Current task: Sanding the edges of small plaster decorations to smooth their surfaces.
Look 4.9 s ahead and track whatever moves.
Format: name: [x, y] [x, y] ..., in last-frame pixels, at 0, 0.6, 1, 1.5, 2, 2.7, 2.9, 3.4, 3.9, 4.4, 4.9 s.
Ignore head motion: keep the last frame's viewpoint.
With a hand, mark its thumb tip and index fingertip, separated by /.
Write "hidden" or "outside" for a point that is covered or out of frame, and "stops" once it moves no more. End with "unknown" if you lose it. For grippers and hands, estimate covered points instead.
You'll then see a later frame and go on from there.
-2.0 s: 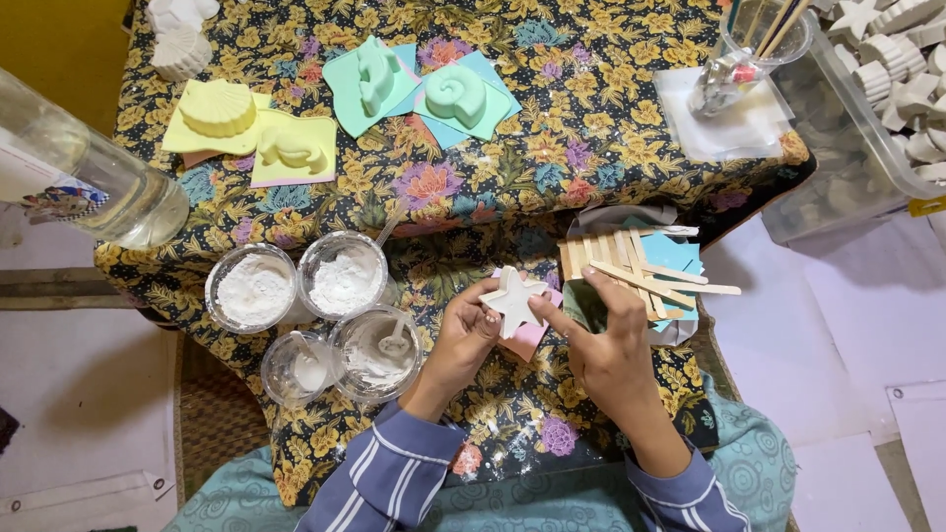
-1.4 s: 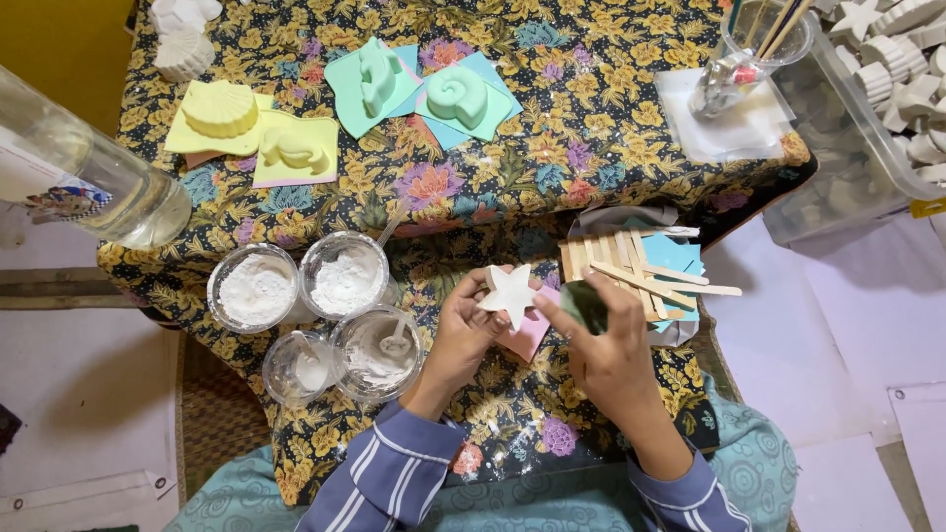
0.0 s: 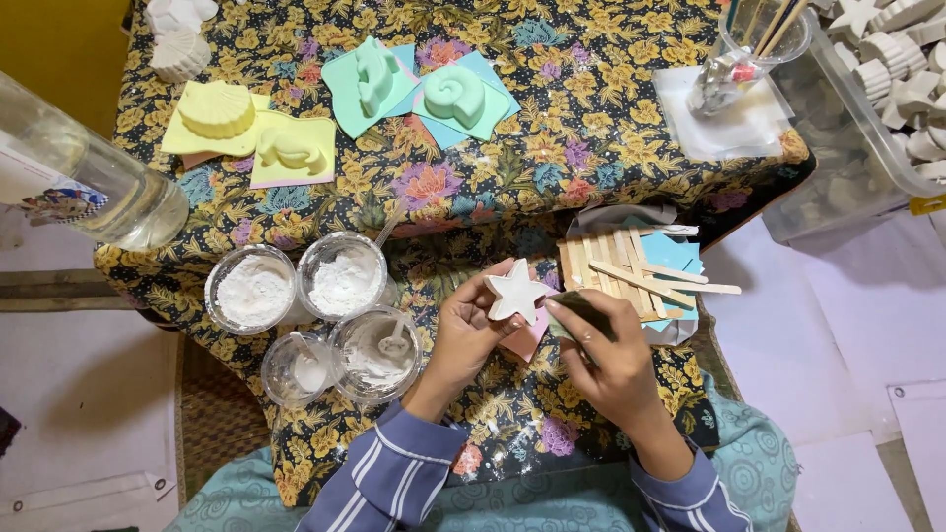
white plaster star: [517, 293] [517, 295] [514, 295] [516, 296] [516, 293] [521, 299] [515, 293] [518, 297] [518, 298] [514, 302] [523, 317]
dark green sandpaper piece: [579, 315] [580, 312] [581, 309] [588, 305] [580, 319] [574, 323] [570, 334] [574, 329] [569, 327] [583, 309] [590, 307]
left hand: [526, 319]/[507, 262] [526, 323]/[507, 264] [526, 323]/[506, 264] [525, 321]/[507, 263] [526, 319]/[508, 262] [526, 322]/[511, 265] [521, 317]/[505, 262] [525, 322]/[508, 267] [525, 325]/[509, 269] [522, 327]/[508, 268] [526, 343]/[531, 289]
right hand: [562, 333]/[549, 304] [563, 326]/[549, 297] [564, 325]/[551, 296] [571, 318]/[559, 289] [563, 336]/[549, 308] [556, 348]/[540, 319] [557, 357]/[534, 330] [562, 352]/[540, 324] [550, 350]/[536, 321] [569, 327]/[538, 297] [574, 328]/[549, 287]

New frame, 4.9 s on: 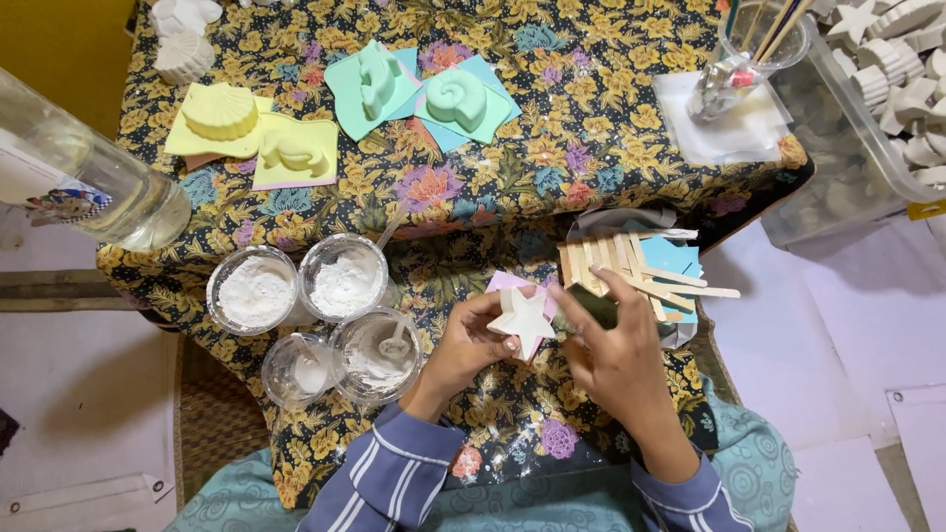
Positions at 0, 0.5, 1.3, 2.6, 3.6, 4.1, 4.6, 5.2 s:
white plaster star: [523, 318] [523, 322] [521, 291] [509, 295] stops
dark green sandpaper piece: [590, 307] [578, 314] [574, 328] [599, 302] [580, 312] [581, 310] [579, 307] [573, 306]
left hand: [526, 344]/[531, 290] [522, 342]/[539, 299] [522, 302]/[516, 272] [507, 302]/[512, 281] [515, 313]/[512, 283] stops
right hand: [574, 328]/[549, 288] [563, 337]/[529, 305] [537, 332]/[538, 299] [577, 285]/[579, 281] [562, 335]/[548, 317] [562, 332]/[546, 313] stops

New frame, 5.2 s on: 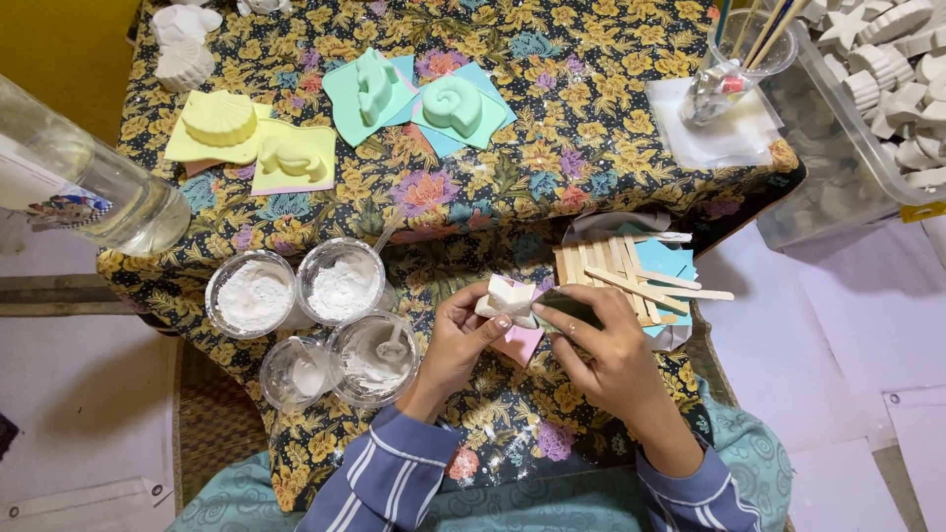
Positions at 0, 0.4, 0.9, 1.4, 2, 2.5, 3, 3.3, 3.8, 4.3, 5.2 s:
white plaster star: [508, 300] [511, 299] [509, 301] [520, 310] [518, 312] [521, 312] [519, 317] [520, 317] [516, 311] [522, 308] [514, 314]
dark green sandpaper piece: [568, 309] [569, 314] [571, 309] [586, 305] [578, 311] [584, 307] [576, 318] [579, 316] [575, 314] [588, 302] [576, 317]
left hand: [513, 316]/[506, 287] [514, 316]/[508, 288] [511, 312]/[507, 289] [521, 328]/[512, 299] [524, 326]/[519, 300] [527, 326]/[519, 305] [527, 328]/[522, 311] [527, 329]/[522, 313] [522, 324]/[514, 303] [525, 327]/[515, 299] [517, 325]/[498, 306]
right hand: [554, 331]/[539, 312] [553, 337]/[538, 317] [556, 330]/[541, 315] [577, 328]/[557, 310] [562, 333]/[548, 313] [564, 326]/[555, 300] [556, 335]/[547, 317] [563, 335]/[554, 315] [556, 331]/[546, 311] [570, 316]/[561, 294] [556, 332]/[543, 313]

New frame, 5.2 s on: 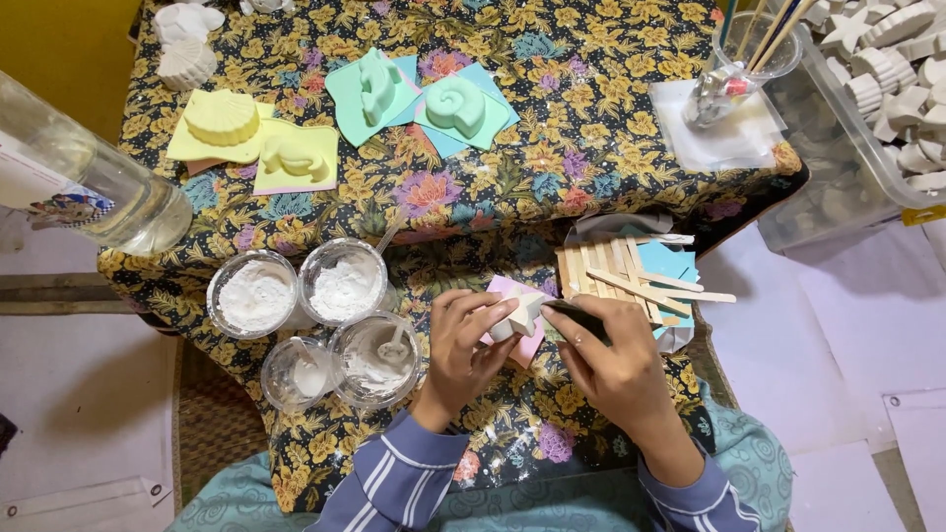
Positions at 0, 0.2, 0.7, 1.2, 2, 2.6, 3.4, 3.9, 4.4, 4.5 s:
white plaster star: [517, 316] [518, 321] [519, 320] [519, 322] [516, 315] [520, 318] [519, 309] [522, 316] [503, 290] [495, 293]
dark green sandpaper piece: [579, 321] [577, 321] [580, 314] [578, 325] [577, 320] [573, 318] [595, 328] [574, 336] [598, 339] [610, 339]
left hand: [520, 328]/[502, 308] [526, 332]/[503, 317] [525, 333]/[498, 319] [527, 335]/[505, 326] [521, 332]/[497, 320] [525, 334]/[514, 313] [525, 328]/[490, 273] [525, 324]/[495, 269] [501, 311]/[485, 285] [496, 317]/[480, 290]
right hand: [559, 336]/[547, 316] [556, 333]/[546, 318] [562, 329]/[552, 305] [555, 342]/[543, 320] [559, 328]/[549, 305] [559, 323]/[546, 306] [580, 339]/[573, 315] [542, 335]/[577, 270] [591, 306]/[611, 277] [605, 305]/[603, 292]

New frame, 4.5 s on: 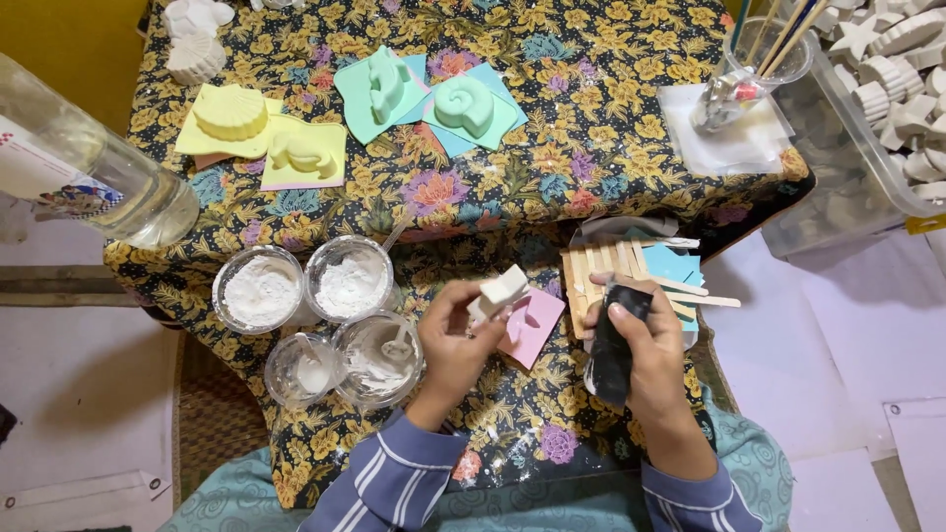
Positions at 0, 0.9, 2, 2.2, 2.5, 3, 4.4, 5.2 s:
white plaster star: [500, 293] [529, 316] [530, 315] [532, 316] [525, 313] [529, 336] [528, 333] [536, 328]
dark green sandpaper piece: [615, 340] [575, 329] [575, 320] [600, 312] [603, 318] [594, 322] [585, 330] [598, 302]
left hand: [500, 316]/[485, 289] [536, 339]/[532, 320] [535, 339]/[534, 317] [537, 336]/[532, 315] [531, 336]/[517, 303] [517, 328]/[533, 310] [516, 324]/[535, 310] [546, 350]/[530, 305]
right hand: [611, 305]/[609, 292] [561, 338]/[552, 320] [565, 329]/[553, 311] [592, 318]/[580, 300] [580, 328]/[582, 291] [578, 341]/[569, 315] [576, 344]/[557, 326] [603, 315]/[587, 295]

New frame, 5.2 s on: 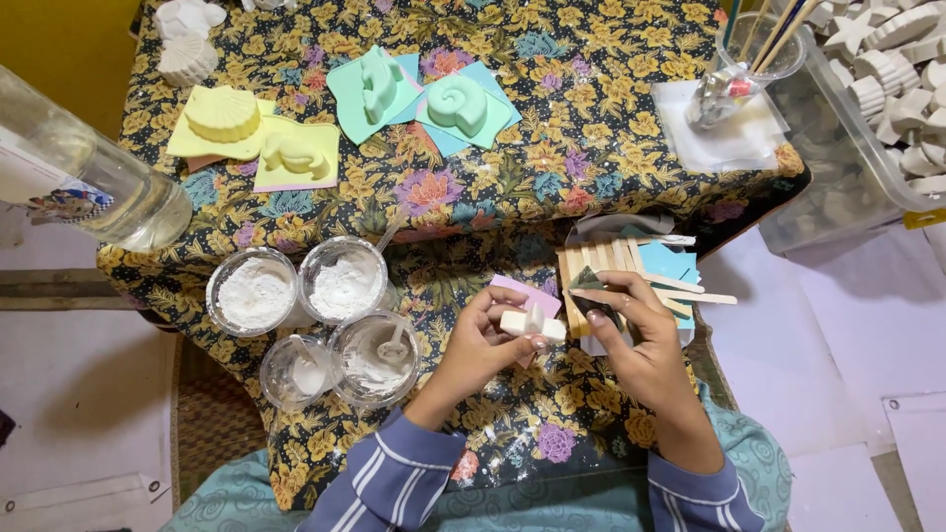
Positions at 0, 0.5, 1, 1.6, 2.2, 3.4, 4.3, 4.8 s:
white plaster star: [532, 327] [530, 339] [529, 337] [525, 330] [517, 326] [512, 306] [516, 320] [520, 327]
dark green sandpaper piece: [594, 300] [587, 336] [581, 330] [575, 333] [559, 322] [585, 308] stops
left hand: [542, 348]/[526, 303] [522, 327]/[546, 319] [523, 322]/[546, 309] [527, 316]/[544, 292] [512, 313]/[530, 295] [531, 327]/[515, 277] [525, 328]/[518, 316] [530, 337]/[520, 319]
right hand: [598, 313]/[583, 293] [582, 359]/[561, 345] [575, 346]/[556, 330] [569, 346]/[548, 333] [559, 348]/[541, 332] [580, 319]/[559, 298] [571, 334]/[553, 307] [568, 328]/[554, 300]

